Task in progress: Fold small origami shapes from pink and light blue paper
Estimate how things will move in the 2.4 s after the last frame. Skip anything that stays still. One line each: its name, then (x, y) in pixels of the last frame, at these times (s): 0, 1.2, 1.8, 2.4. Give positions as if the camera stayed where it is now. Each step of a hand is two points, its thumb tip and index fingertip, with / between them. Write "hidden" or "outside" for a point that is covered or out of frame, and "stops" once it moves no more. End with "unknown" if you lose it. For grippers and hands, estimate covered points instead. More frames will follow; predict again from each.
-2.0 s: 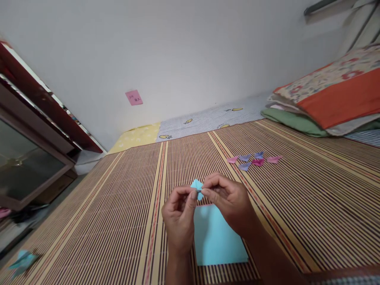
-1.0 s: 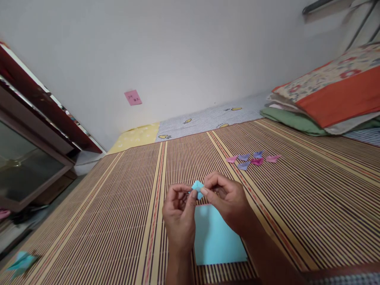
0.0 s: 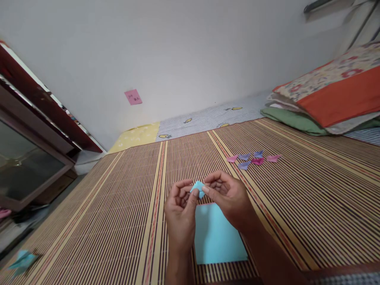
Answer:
left hand: (199, 188)/(193, 184) (198, 189)/(200, 192) (197, 187)/(197, 193) (198, 187)/(201, 193)
right hand: (202, 187)/(205, 184) (202, 188)/(204, 195) (200, 186)/(203, 194) (203, 188)/(207, 193)

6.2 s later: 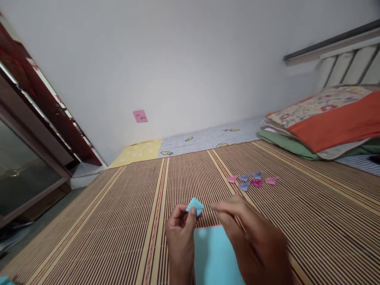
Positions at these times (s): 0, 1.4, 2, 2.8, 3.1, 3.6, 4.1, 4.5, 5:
small folded light blue origami paper: (195, 207) (216, 217) (200, 210) (203, 211) (202, 213) (198, 213) (197, 212) (199, 210) (200, 208)
left hand: (197, 205)/(195, 213) (208, 206)/(217, 215) (199, 204)/(203, 211) (202, 206)/(208, 209) (202, 206)/(209, 212) (199, 206)/(202, 211) (198, 208)/(198, 213) (196, 205)/(202, 213) (206, 211)/(210, 210)
right hand: (226, 230)/(218, 224) (217, 207)/(219, 213) (216, 209)/(207, 203) (211, 206)/(204, 205) (209, 209)/(201, 208) (206, 220)/(197, 216) (203, 215)/(199, 219) (206, 211)/(205, 216) (208, 209)/(209, 216)

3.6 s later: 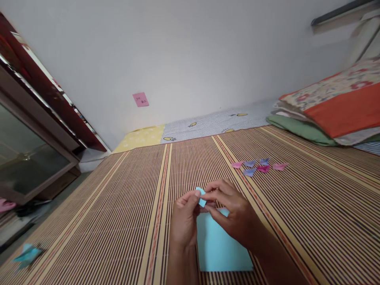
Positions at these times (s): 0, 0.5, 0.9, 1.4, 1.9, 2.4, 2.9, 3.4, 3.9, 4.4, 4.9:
small folded light blue origami paper: (201, 196) (201, 196) (203, 194) (203, 192) (207, 191) stops
left hand: (203, 191)/(206, 195) (202, 192)/(201, 196) (199, 189)/(206, 196) (210, 195)/(214, 194) (206, 191)/(214, 196) (204, 191)/(214, 196) (211, 193)/(217, 197) (211, 193)/(215, 195) (205, 190)/(211, 198) (207, 192)/(213, 204) (204, 189)/(209, 199)
right hand: (210, 203)/(200, 200) (207, 199)/(202, 202) (210, 195)/(209, 200) (212, 193)/(213, 200) (214, 192)/(214, 199) (215, 192)/(216, 200) (214, 193)/(218, 199) (214, 194)/(216, 196) (211, 194)/(214, 200) (213, 191)/(218, 201) (216, 191)/(217, 197)

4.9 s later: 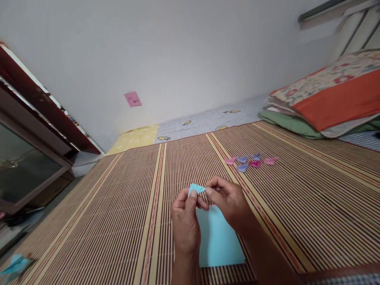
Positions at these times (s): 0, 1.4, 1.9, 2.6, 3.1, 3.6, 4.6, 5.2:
left hand: (195, 188)/(199, 198) (202, 192)/(205, 200) (200, 191)/(202, 201) (198, 190)/(203, 199) (193, 188)/(202, 200) (194, 189)/(200, 197) (191, 189)/(196, 201) (196, 191)/(199, 202)
right hand: (206, 189)/(207, 195) (206, 192)/(209, 196) (203, 189)/(207, 198) (205, 190)/(209, 199) (205, 191)/(208, 197) (205, 188)/(207, 195) (201, 193)/(205, 205) (201, 195)/(205, 206)

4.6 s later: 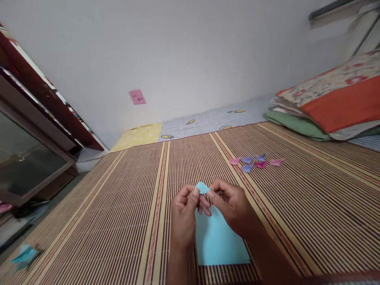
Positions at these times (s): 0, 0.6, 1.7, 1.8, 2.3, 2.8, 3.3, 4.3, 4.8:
small folded light blue origami paper: (202, 188) (202, 191) (211, 195) (217, 210) outside hidden hidden hidden hidden
left hand: (198, 187)/(203, 199) (203, 189)/(206, 200) (211, 195)/(211, 203) (221, 207)/(216, 213) outside unknown
right hand: (207, 191)/(211, 203) (207, 193)/(211, 204) (214, 197)/(217, 207) (216, 211)/(220, 223) outside unknown

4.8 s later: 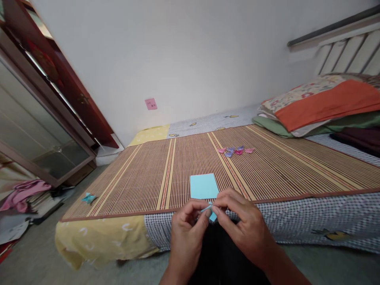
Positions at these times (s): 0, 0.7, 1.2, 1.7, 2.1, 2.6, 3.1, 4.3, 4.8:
left hand: (213, 209)/(213, 209) (212, 209)/(215, 214) (209, 208)/(211, 211) (207, 208)/(210, 210) (213, 209)/(212, 209) (214, 211)/(214, 215) (214, 212)/(215, 217) (211, 205)/(208, 210) (210, 211)/(210, 212)
right hand: (217, 205)/(214, 213) (221, 206)/(219, 214) (226, 203)/(225, 213) (227, 207)/(224, 213) (225, 209)/(222, 215) (224, 211)/(221, 218) (222, 209)/(224, 216) (223, 206)/(221, 215) (221, 209)/(218, 216)

